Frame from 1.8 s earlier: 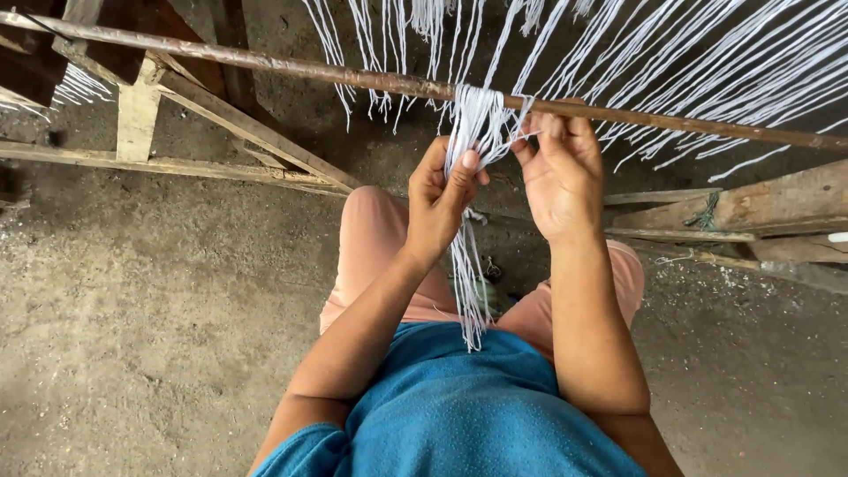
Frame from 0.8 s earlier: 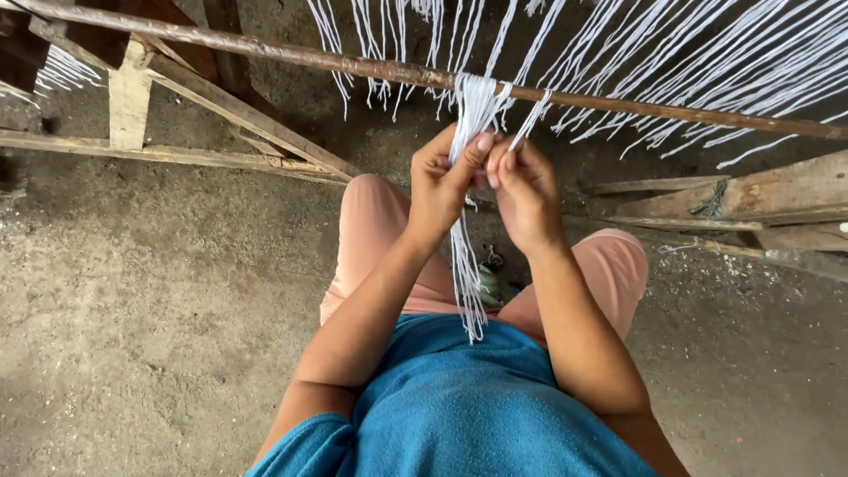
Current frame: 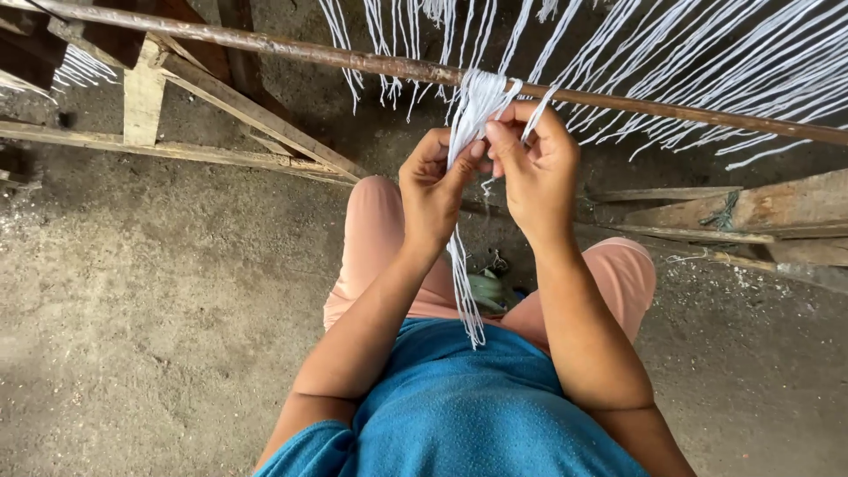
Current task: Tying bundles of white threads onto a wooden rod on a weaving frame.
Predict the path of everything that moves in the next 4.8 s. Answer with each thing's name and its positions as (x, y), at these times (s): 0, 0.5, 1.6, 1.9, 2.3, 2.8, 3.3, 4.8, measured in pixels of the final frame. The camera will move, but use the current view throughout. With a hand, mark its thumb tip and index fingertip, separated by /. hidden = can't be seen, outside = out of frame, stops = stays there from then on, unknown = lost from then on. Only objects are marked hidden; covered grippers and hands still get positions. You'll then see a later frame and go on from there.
bundle of white threads: (464, 138) (461, 135) (455, 129) (439, 136) (446, 138) (468, 132) (465, 135) (430, 133)
left hand: (486, 141)/(484, 145) (471, 144)/(483, 148) (445, 132)/(444, 140) (455, 140)/(459, 151) (460, 136)/(459, 148) (475, 140)/(485, 134) (468, 147)/(480, 142) (457, 130)/(463, 130)
right hand: (492, 124)/(498, 117) (528, 118)/(504, 86) outside outside/(792, 197) (517, 240)/(513, 243) (513, 122)/(509, 119) (489, 134)/(497, 118) (759, 196)/(704, 191)

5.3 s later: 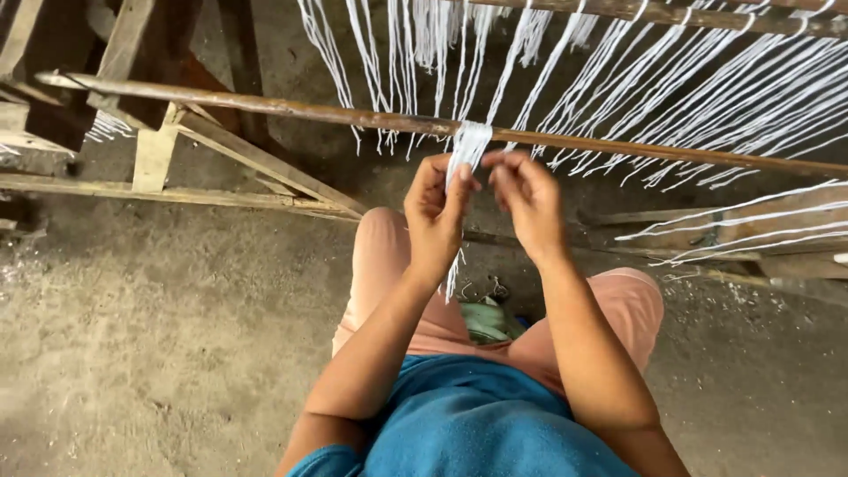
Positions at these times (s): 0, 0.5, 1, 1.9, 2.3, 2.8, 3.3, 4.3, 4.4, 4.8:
bundle of white threads: (461, 166) (460, 161) (459, 163) (447, 164) (442, 167) (466, 157) (464, 155) (460, 165) (458, 164) (461, 174)
left hand: (464, 169)/(468, 166) (461, 170)/(467, 166) (462, 177)/(475, 172) (450, 171)/(464, 171) (448, 173)/(458, 181) (461, 165)/(474, 165) (456, 166)/(468, 159) (455, 175)/(471, 173) (457, 178)/(466, 173) (468, 192)/(473, 188)
right hand: (499, 170)/(489, 162) (528, 147)/(524, 152) (505, 158)/(507, 149) (728, 172)/(673, 177) (738, 176)/(652, 181) (488, 271)/(487, 286) (500, 143)/(501, 145) (555, 166)/(549, 167) (554, 159)/(543, 155) (500, 175)/(495, 163)

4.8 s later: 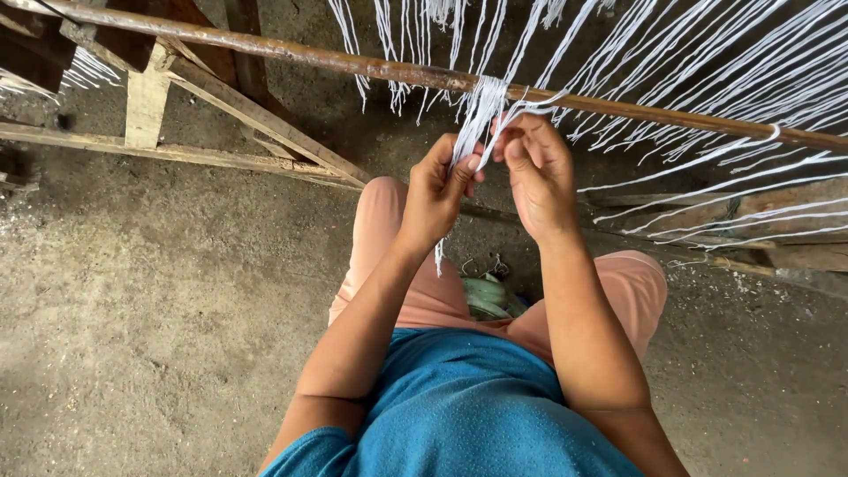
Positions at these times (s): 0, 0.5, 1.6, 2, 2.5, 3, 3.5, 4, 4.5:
bundle of white threads: (470, 138) (463, 133) (469, 108) (473, 115) (462, 114) (465, 115) (476, 116) (437, 106) (394, 80)
left hand: (477, 158)/(483, 154) (465, 150)/(479, 155) (479, 117)/(495, 116) (468, 132)/(492, 125) (457, 125)/(481, 129) (460, 120)/(471, 116) (469, 131)/(473, 124) (419, 118)/(426, 113) (375, 91)/(385, 91)
right hand: (513, 141)/(508, 127) (568, 152)/(569, 146) (503, 182)/(485, 185) (543, 123)/(535, 78) (678, 131)/(609, 142) (494, 215)/(500, 218) (482, 136)/(478, 119) (474, 115)/(473, 105) (522, 93)/(470, 106)

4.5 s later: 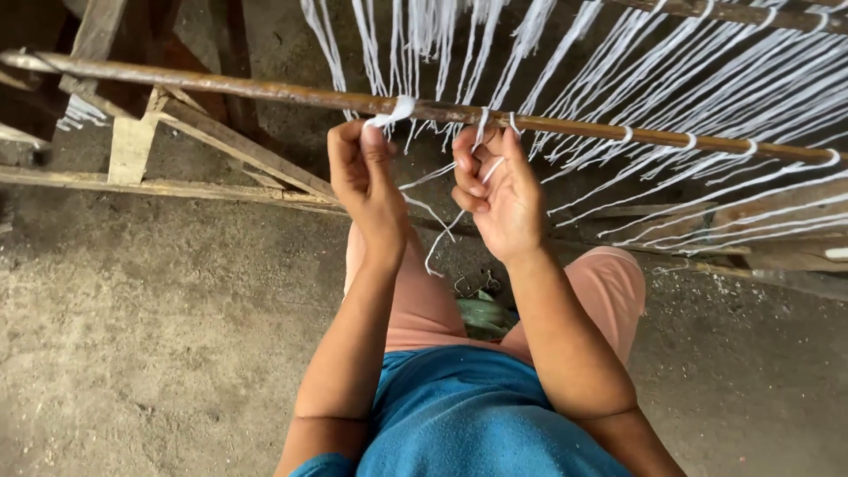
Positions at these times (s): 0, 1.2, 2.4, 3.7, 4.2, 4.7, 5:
bundle of white threads: (384, 119) (395, 127) (353, 138) (296, 118) (302, 118) (327, 121) (304, 117)
left hand: (367, 132)/(376, 130) (381, 144)/(389, 138) (353, 158)/(368, 168) (307, 130)/(319, 132) (309, 132)/(321, 132) (315, 143)/(323, 150) (251, 160)/(256, 174)
right hand: (509, 127)/(459, 140) (413, 145)/(399, 139) (395, 135)/(397, 120) (418, 111)/(383, 123) (410, 147)/(377, 164) (405, 190)/(415, 200) (431, 168)/(443, 175)

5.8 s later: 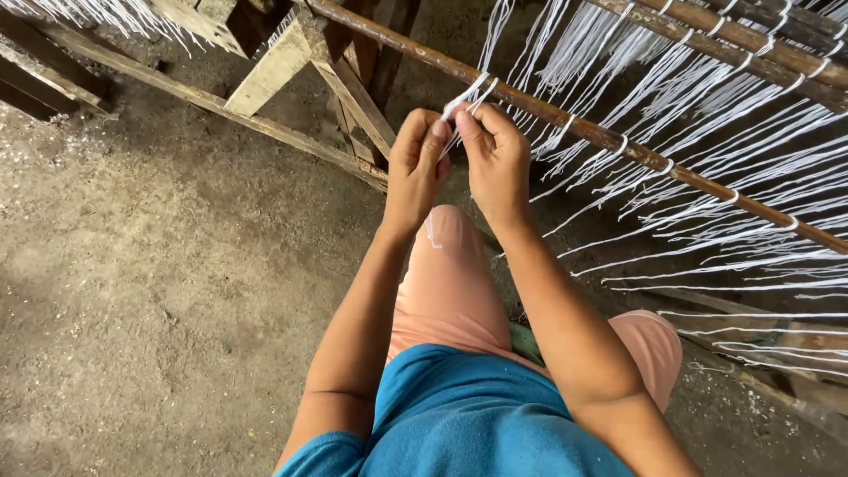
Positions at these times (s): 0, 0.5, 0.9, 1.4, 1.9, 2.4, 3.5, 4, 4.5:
smooth reddish-brown wooden rod: (645, 156) (645, 156) (645, 156) (645, 156) (645, 156) (645, 156) (645, 156) (684, 141) (773, 63)
bundle of white threads: (454, 109) (437, 85) (443, 95) (442, 112) (437, 107) (471, 100) (664, 217) (641, 197) (679, 107)
left hand: (440, 123)/(454, 135) (426, 97)/(436, 110) (434, 103)/(451, 111) (428, 125)/(434, 123) (406, 114)/(412, 114) (381, 65)/(389, 74) unknown
right hand: (460, 115)/(449, 109) (528, 149)/(510, 164) (479, 181)/(467, 196) (480, 258)/(486, 272) (448, 114)/(435, 121) (470, 130)/(457, 143) outside unknown

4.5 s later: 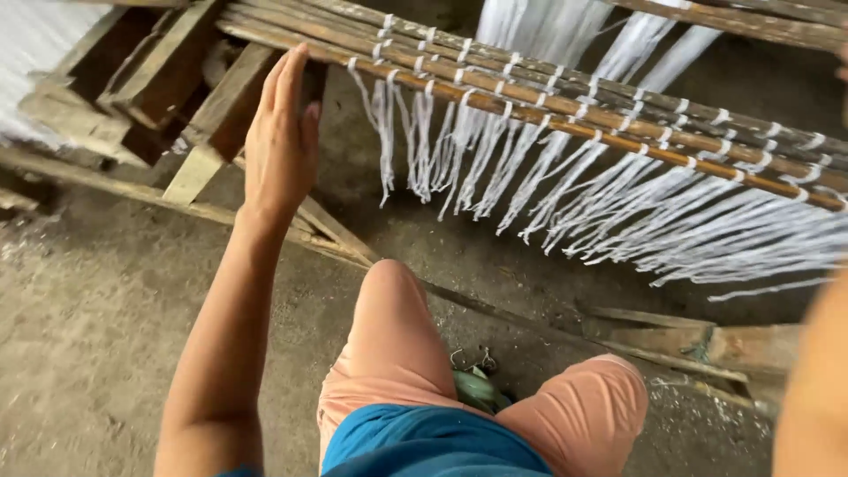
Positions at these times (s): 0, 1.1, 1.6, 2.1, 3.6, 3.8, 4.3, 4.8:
weathered grey-brown wooden rod: hidden hidden hidden (487, 202) (545, 235) stops
bundle of white threads: hidden hidden (528, 233) (442, 189) (497, 241) (484, 246) (488, 246) (478, 246)
left hand: (308, 106)/(301, 52) (322, 84)/(296, 47) (574, 67)/(598, 56) (455, 176)/(487, 181) (501, 249)/(506, 248) (489, 247)/(493, 251) (484, 251)/(479, 256) (490, 254)/(478, 249)

